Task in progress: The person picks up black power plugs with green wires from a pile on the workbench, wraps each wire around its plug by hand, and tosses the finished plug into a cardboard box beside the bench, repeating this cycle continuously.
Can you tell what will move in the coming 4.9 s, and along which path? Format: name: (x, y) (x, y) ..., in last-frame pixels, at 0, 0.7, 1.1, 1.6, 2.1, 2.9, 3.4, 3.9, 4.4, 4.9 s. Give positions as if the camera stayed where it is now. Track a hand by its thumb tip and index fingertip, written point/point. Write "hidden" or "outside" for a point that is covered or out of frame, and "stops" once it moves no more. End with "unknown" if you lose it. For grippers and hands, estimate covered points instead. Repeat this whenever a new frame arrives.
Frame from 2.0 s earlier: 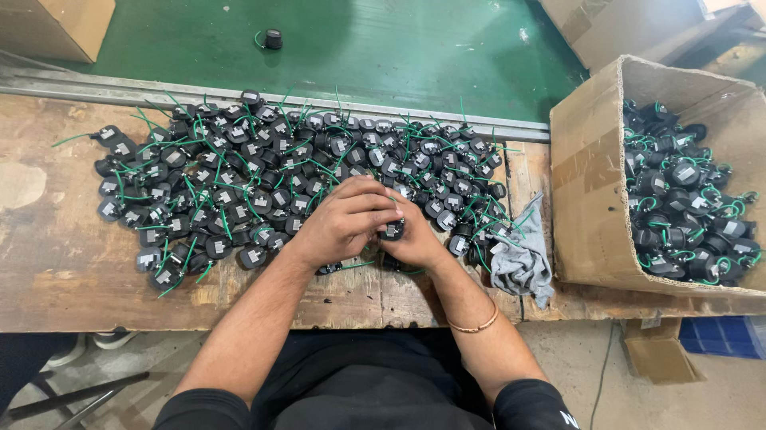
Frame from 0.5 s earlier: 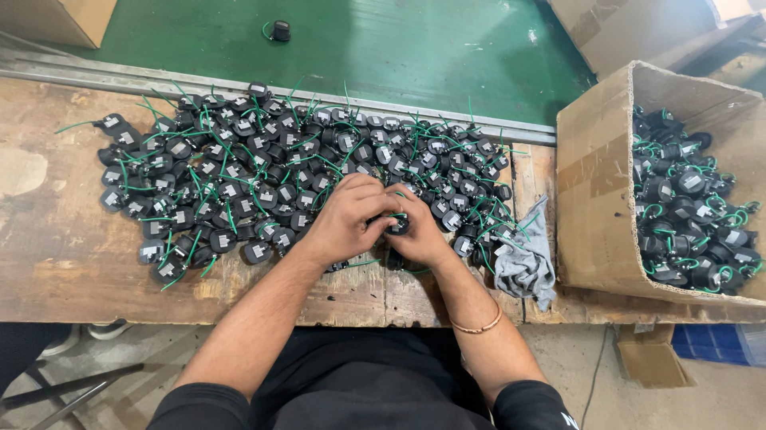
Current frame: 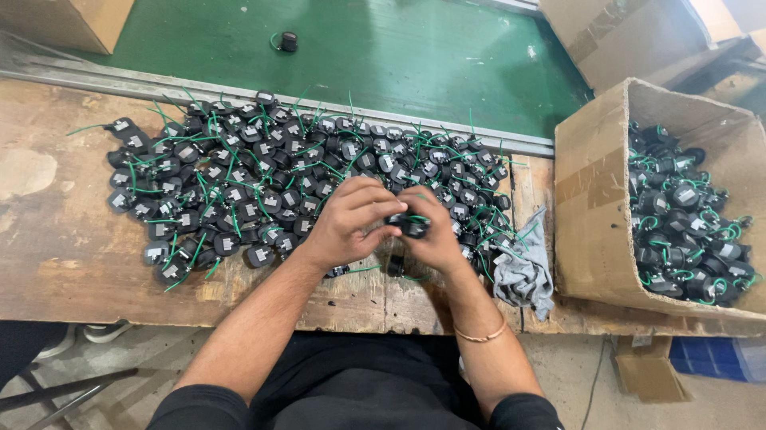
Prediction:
black plug with green wire: (413, 225) (648, 151) hidden hidden hidden hidden hidden hidden hidden hidden
black plug with green wire: (395, 265) (395, 265) (393, 252) (389, 266) (396, 277) (392, 213) (390, 221) (384, 227) (408, 207) (407, 212)
left hand: (397, 234)/(397, 209) (391, 295)/(410, 269) (396, 264)/(402, 247) (394, 258)/(406, 223) (390, 291)/(415, 271) (393, 232)/(387, 206) (378, 214)/(392, 203) (385, 225)/(371, 216) (352, 215)/(339, 204) (347, 199)/(359, 194)
right hand: (390, 230)/(396, 203) (621, 176)/(668, 149) (501, 177)/(511, 164) (421, 191)/(424, 173) (446, 191)/(454, 175) (380, 229)/(384, 188) (383, 236)/(378, 211) (381, 233)/(380, 211) (395, 216)/(401, 185) (390, 217)/(391, 192)

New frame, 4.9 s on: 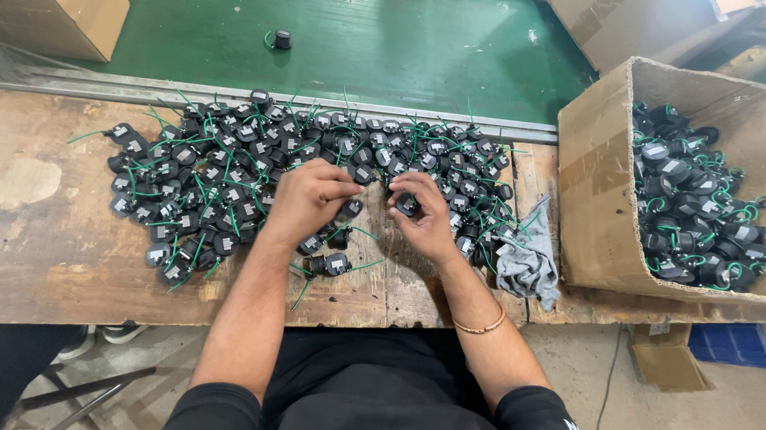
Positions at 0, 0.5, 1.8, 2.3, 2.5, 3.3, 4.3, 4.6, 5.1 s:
black plug with green wire: (351, 208) (381, 220) (405, 207) hidden hidden hidden hidden hidden hidden
black plug with green wire: (339, 239) hidden (372, 204) (381, 225) (394, 216) (421, 202) (398, 235) (412, 223) (402, 229)
black plug with green wire: (336, 264) (336, 264) (336, 264) (336, 264) (336, 264) hidden (375, 228) (393, 212) (381, 218)
left hand: (347, 195)/(358, 190) (366, 201)/(385, 190) (367, 216)/(369, 203) (377, 205)/(377, 194) (381, 213)/(383, 202) (366, 277)/(382, 252) (376, 206)/(374, 194) (377, 214)/(388, 201) (381, 210)/(371, 201)
right hand: (391, 211)/(391, 187) (373, 235)/(372, 208) (386, 211)/(383, 182) (368, 244)/(368, 218) (378, 230)/(381, 210) (398, 213)/(404, 198) (367, 248)/(370, 213) (378, 228)/(389, 201) (376, 231)/(381, 205)

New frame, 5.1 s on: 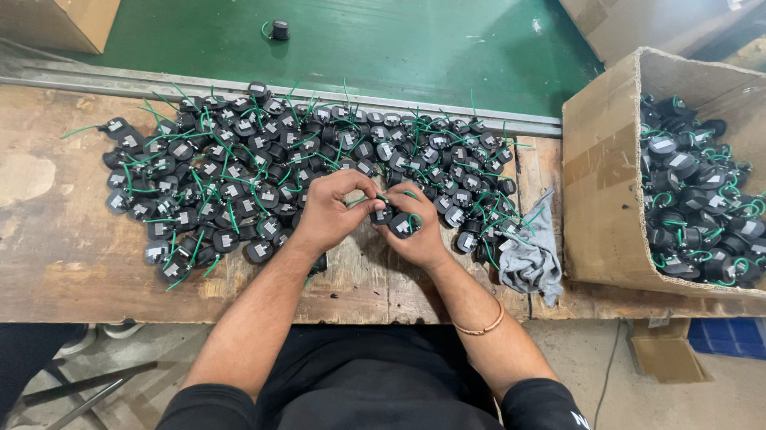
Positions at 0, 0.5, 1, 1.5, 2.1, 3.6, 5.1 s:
black plug with green wire: (403, 225) (422, 215) (419, 225) (412, 235) (404, 239) (418, 236) (722, 194)
black plug with green wire: (382, 214) (401, 201) (396, 211) (393, 219) (378, 234) (394, 235) (701, 193)
left hand: (382, 205)/(372, 196) (362, 177)/(352, 174) (366, 185)/(359, 178) (377, 204)/(378, 196) (366, 222)/(376, 215) (378, 222)/(379, 212) (215, 389)/(221, 386)
right hand: (377, 226)/(382, 199) (386, 218)/(395, 193) (384, 226)/(392, 199) (391, 227)/(389, 207) (375, 251)/(372, 221) (394, 261)/(387, 247) (675, 207)/(728, 187)

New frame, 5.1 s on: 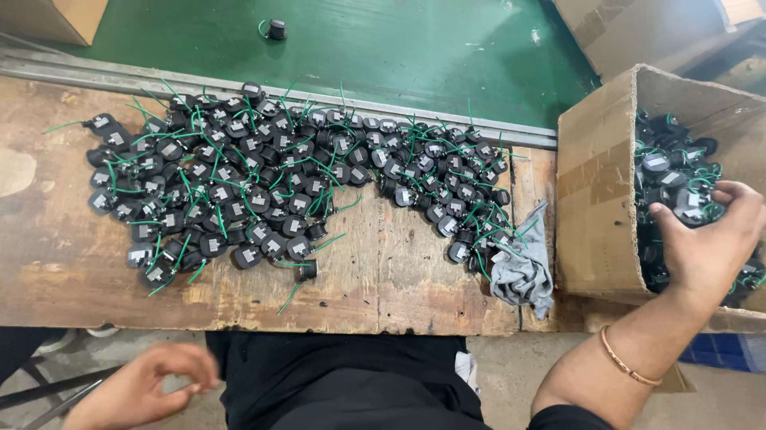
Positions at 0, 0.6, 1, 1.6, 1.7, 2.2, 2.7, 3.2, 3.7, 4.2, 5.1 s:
black plug with green wire: (306, 271) (306, 271) (306, 271) (306, 271) (306, 271) (306, 271) (306, 271) (219, 303) (363, 251) (387, 197) (394, 201)
left hand: (198, 394)/(204, 391) (371, 352)/(381, 307) (402, 292)/(397, 248) (108, 378)/(90, 368) (145, 359)/(144, 344) (383, 306)/(379, 259) (181, 367)/(89, 336) (244, 298)/(245, 281) (346, 239)/(350, 227) (362, 187)/(368, 173) (345, 174)/(344, 164)
right hand: (665, 222)/(717, 205) (658, 210)/(682, 194) (638, 209)/(660, 195) (652, 219)/(666, 204) (652, 215)/(666, 203) (650, 220)/(664, 206) (655, 218)/(668, 206) (658, 212)/(666, 206) (366, 240)/(359, 170) (368, 218)/(366, 195) (373, 205)/(386, 187)

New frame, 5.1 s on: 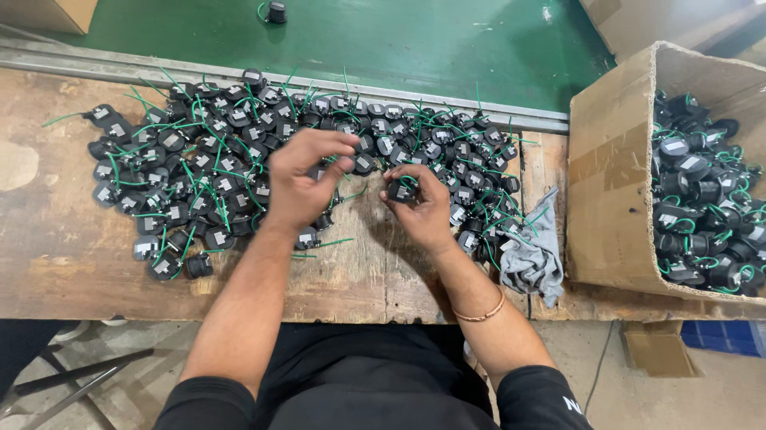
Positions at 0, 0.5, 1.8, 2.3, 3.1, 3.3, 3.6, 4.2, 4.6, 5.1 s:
black plug with green wire: hidden hidden (376, 205) (387, 200) (368, 210) (378, 217) (429, 235) (596, 297) (463, 218) hidden
left hand: (350, 163)/(349, 153) (338, 202)/(340, 179) (383, 195)/(370, 186) (380, 204)/(373, 194) (451, 331)/(489, 308) (444, 314)/(469, 307) (417, 239)/(420, 239) (441, 246)/(466, 216) (429, 224)/(445, 210) (402, 184)/(400, 167)
right hand: (379, 194)/(392, 176) (383, 198)/(384, 173) (362, 218)/(369, 193) (370, 215)/(372, 178) (355, 216)/(341, 207) (371, 222)/(354, 211) (366, 257)/(353, 246) (601, 287)/(615, 304) (442, 196)/(448, 197) (382, 220)/(386, 187)

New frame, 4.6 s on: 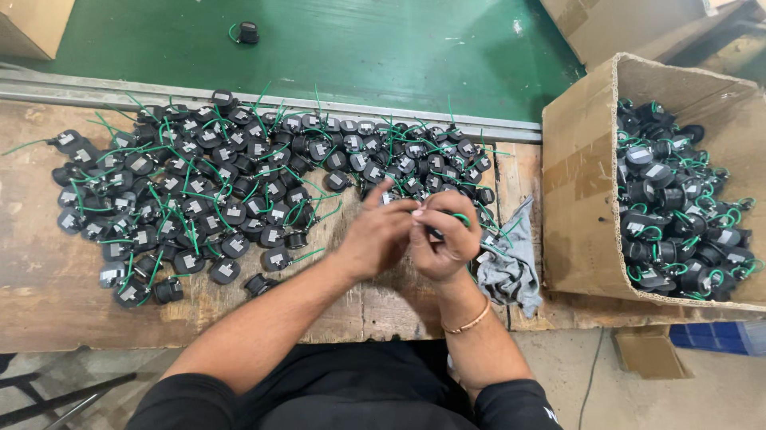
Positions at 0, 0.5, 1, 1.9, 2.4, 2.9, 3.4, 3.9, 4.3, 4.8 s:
black plug with green wire: hidden (370, 220) (378, 207) (662, 170) hidden hidden hidden hidden hidden hidden
black plug with green wire: hidden hidden hidden hidden hidden (370, 194) (343, 188) (373, 207) (390, 204) (382, 207)
handful of black plugs: hidden hidden hidden (449, 246) (449, 246) (416, 232) (391, 224) hidden hidden hidden
left hand: (410, 236)/(425, 222) (378, 199)/(374, 182) (379, 204)/(368, 194) (397, 235)/(393, 212) (389, 216)/(389, 180) (375, 183)/(377, 165) (368, 177)/(366, 165) (376, 191)/(371, 183) (380, 216)/(376, 203) (357, 216)/(356, 191)
right hand: (417, 210)/(422, 211) (361, 235)/(364, 202) (363, 217)/(377, 190) (644, 183)/(679, 146) (458, 263)/(494, 218) (402, 250)/(436, 203) (402, 244)/(422, 198) (370, 222)/(364, 191) (375, 214)/(384, 187) (372, 211)/(377, 193)

